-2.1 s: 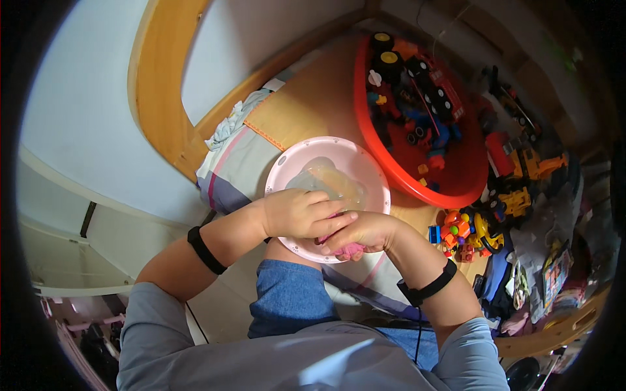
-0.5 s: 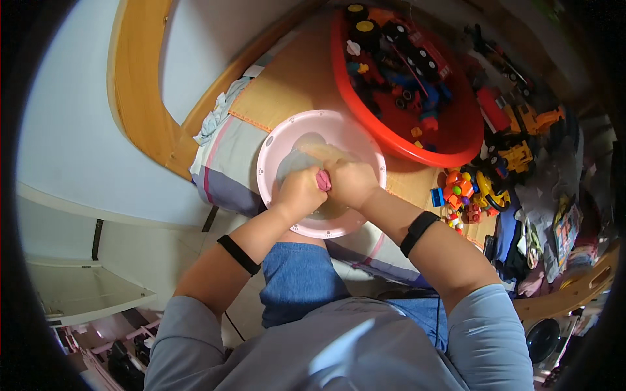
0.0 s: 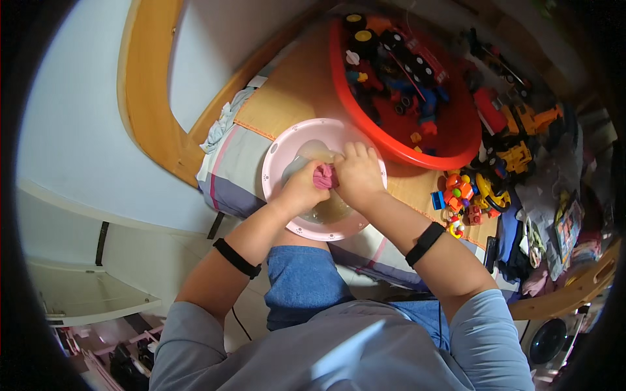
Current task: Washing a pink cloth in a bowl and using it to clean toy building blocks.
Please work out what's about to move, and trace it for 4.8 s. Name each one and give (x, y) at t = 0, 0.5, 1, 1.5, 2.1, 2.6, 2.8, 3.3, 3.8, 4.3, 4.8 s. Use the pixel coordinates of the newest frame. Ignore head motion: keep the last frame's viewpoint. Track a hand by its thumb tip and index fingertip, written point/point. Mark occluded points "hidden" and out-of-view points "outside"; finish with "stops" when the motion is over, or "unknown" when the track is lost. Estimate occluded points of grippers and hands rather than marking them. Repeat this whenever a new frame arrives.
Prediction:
pink cloth: (325, 176) (340, 147) (372, 170) (452, 266) (486, 286) (488, 289) (482, 290) (473, 295) (469, 298) (480, 290) (496, 302)
pale pink bowl: (324, 179) (324, 179) (323, 179) (320, 173) (292, 157) (264, 125) (261, 123) (264, 123) (274, 132) (275, 123) (275, 123)
left hand: (327, 191)/(322, 165) (303, 200)/(302, 170) (296, 204)/(289, 176) (277, 196)/(272, 200) (251, 184)/(253, 182) (235, 159)/(236, 157) (235, 157)/(232, 151) (243, 154)/(241, 150) (302, 192)/(284, 169) (511, 308)/(513, 295) (504, 279)/(511, 260)
right hand: (339, 178)/(341, 161) (349, 177)/(359, 150) (366, 189)/(375, 168) (461, 277)/(451, 248) (491, 295)/(485, 272) (494, 297)/(489, 275) (488, 300)/(485, 274) (477, 303)/(474, 284) (476, 304)/(468, 291) (475, 294)/(463, 272) (480, 318)/(506, 299)

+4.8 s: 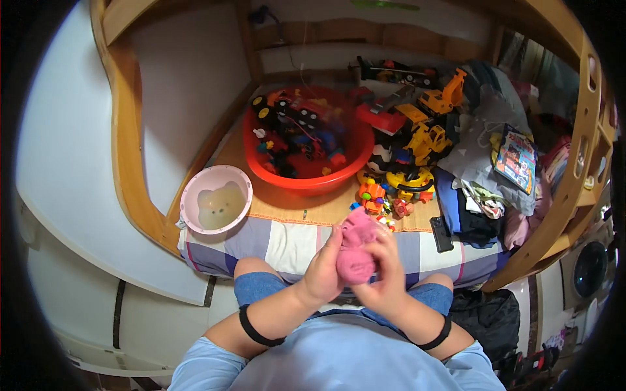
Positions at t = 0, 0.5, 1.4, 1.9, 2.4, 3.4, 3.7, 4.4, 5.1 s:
pink cloth: (357, 249) (344, 260) (324, 269) (381, 267) (435, 292) (448, 307) (447, 303) (444, 312) (425, 297)
small orange building block: (336, 160) (336, 160) (336, 160) (336, 160) (336, 160) (336, 160) (326, 163) (336, 142) (330, 257)
left hand: (327, 223)/(362, 212) (345, 246)/(364, 238) (308, 243)/(346, 252) (381, 286)/(384, 232) (291, 184)/(286, 176) (334, 170)/(336, 170) (327, 177)/(332, 176) (336, 154)/(335, 142) (330, 262)/(330, 247)
right hand: (353, 270)/(367, 243) (328, 296)/(343, 254) (367, 246)/(345, 241) (396, 232)/(363, 236) (440, 269)/(412, 281) (462, 298)/(434, 301) (459, 297)/(433, 301) (458, 294)/(428, 295) (445, 272)/(413, 270)

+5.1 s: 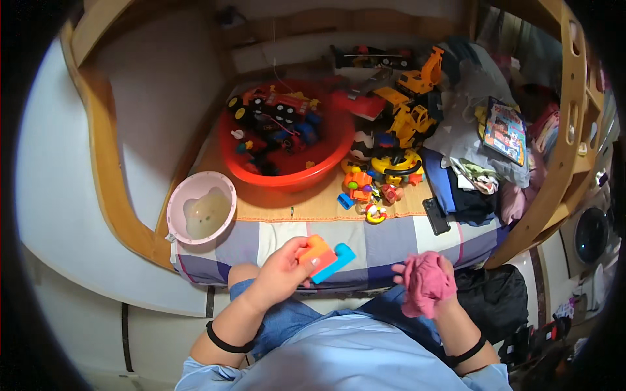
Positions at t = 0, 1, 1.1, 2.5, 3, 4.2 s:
pink cloth: (426, 283) (387, 302) (389, 300) (407, 297) (381, 327) (416, 288)
blue three-stud building block: (334, 264) (363, 301) (364, 298) (379, 291) (346, 316) (316, 286)
small orange building block: (317, 255) (338, 295) (335, 290) (304, 233) stops
left hand: (318, 260)/(317, 243) (350, 301)/(350, 288) (346, 295)/(346, 283) (373, 327)/(369, 289) (346, 333)/(334, 309) (300, 274)/(316, 266)
right hand: (444, 255)/(410, 257) (381, 288)/(382, 266) (383, 287)/(384, 265) (416, 270)/(405, 251) (360, 332)/(370, 293) (432, 255)/(392, 258)

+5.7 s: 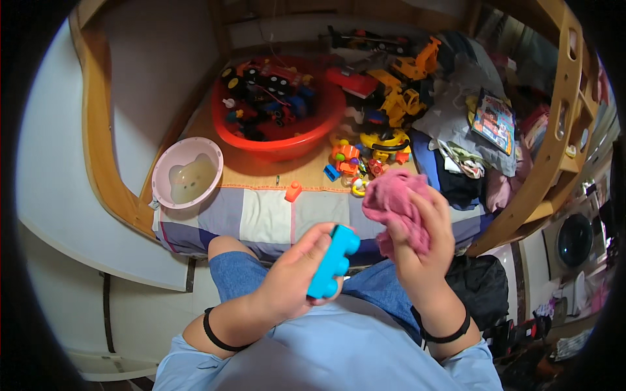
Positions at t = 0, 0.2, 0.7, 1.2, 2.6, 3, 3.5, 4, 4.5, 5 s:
pink cloth: (397, 208) (320, 286) (322, 296) (331, 290) (361, 278) (375, 273) (380, 273) (388, 263) (364, 279) (373, 261)
blue three-stud building block: (334, 261) (353, 238) (346, 243) (334, 236) (329, 295) (337, 288) (330, 279) (343, 284) (326, 291) (330, 281)
left hand: (318, 233)/(346, 228) (332, 242)/(354, 227) (325, 235)/(351, 231) (318, 232)/(340, 227) (342, 314)/(347, 269) (327, 302)/(335, 274) (332, 294)/(336, 261) (333, 295)/(331, 264) (344, 301)/(338, 258) (336, 288)/(331, 253)
right hand: (375, 239)/(396, 197) (328, 321)/(329, 285) (338, 313)/(338, 289) (336, 319)/(339, 283) (348, 314)/(357, 250) (369, 283)/(370, 248) (367, 292)/(368, 243) (389, 254)/(378, 231) (353, 296)/(370, 252) (362, 275)/(377, 233)

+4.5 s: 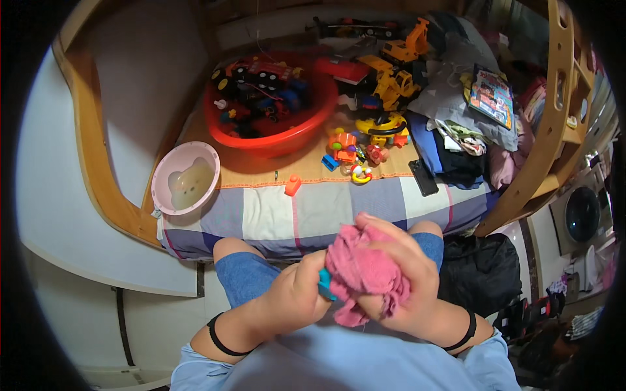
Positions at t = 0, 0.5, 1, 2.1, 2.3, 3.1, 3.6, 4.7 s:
pink cloth: (364, 270) (372, 250) (364, 254) (372, 262) (385, 266) (374, 273) (365, 277) (362, 275)
blue three-stud building block: (328, 284) (330, 274) (328, 270) (314, 269) (315, 264) (316, 270) (321, 274) (318, 268)
left hand: (347, 293)/(336, 249) (338, 281)/(329, 245) (333, 280)/(325, 246) (332, 293)/(311, 230) (321, 280)/(304, 234) (297, 262)/(317, 214) (326, 300)/(308, 236) (309, 247)/(319, 215)
right hand: (353, 289)/(367, 240) (361, 266)/(374, 220) (358, 269)/(363, 227) (352, 283)/(365, 239) (366, 288)/(374, 238) (355, 294)/(347, 239) (345, 293)/(340, 246) (352, 267)/(343, 241)

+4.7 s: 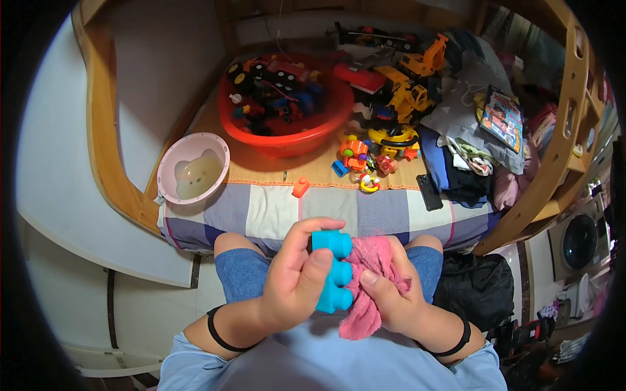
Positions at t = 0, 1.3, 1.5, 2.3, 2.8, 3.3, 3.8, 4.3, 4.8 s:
pink cloth: (372, 282) (375, 253) (355, 294) (358, 274) (357, 275) (369, 264) (353, 284) (358, 289) (371, 269)
blue three-stud building block: (333, 272) (328, 286) (337, 256) (313, 271) (315, 260) (313, 258) (332, 247) (332, 262) (323, 275)
left hand: (327, 251)/(336, 220) (328, 247)/(352, 236) (325, 255)/(349, 235) (312, 227)/(338, 203) (315, 249)/(323, 204) (305, 246)/(310, 196) (322, 248)/(333, 204) (319, 235)/(350, 219) (325, 230)/(358, 228)
right hand: (364, 273)/(356, 247) (355, 279)/(375, 242) (349, 302)/(362, 267) (346, 301)/(353, 255) (345, 298)/(359, 253) (360, 276)/(367, 235) (344, 306)/(338, 269) (343, 306)/(351, 270) (361, 287)/(378, 234)

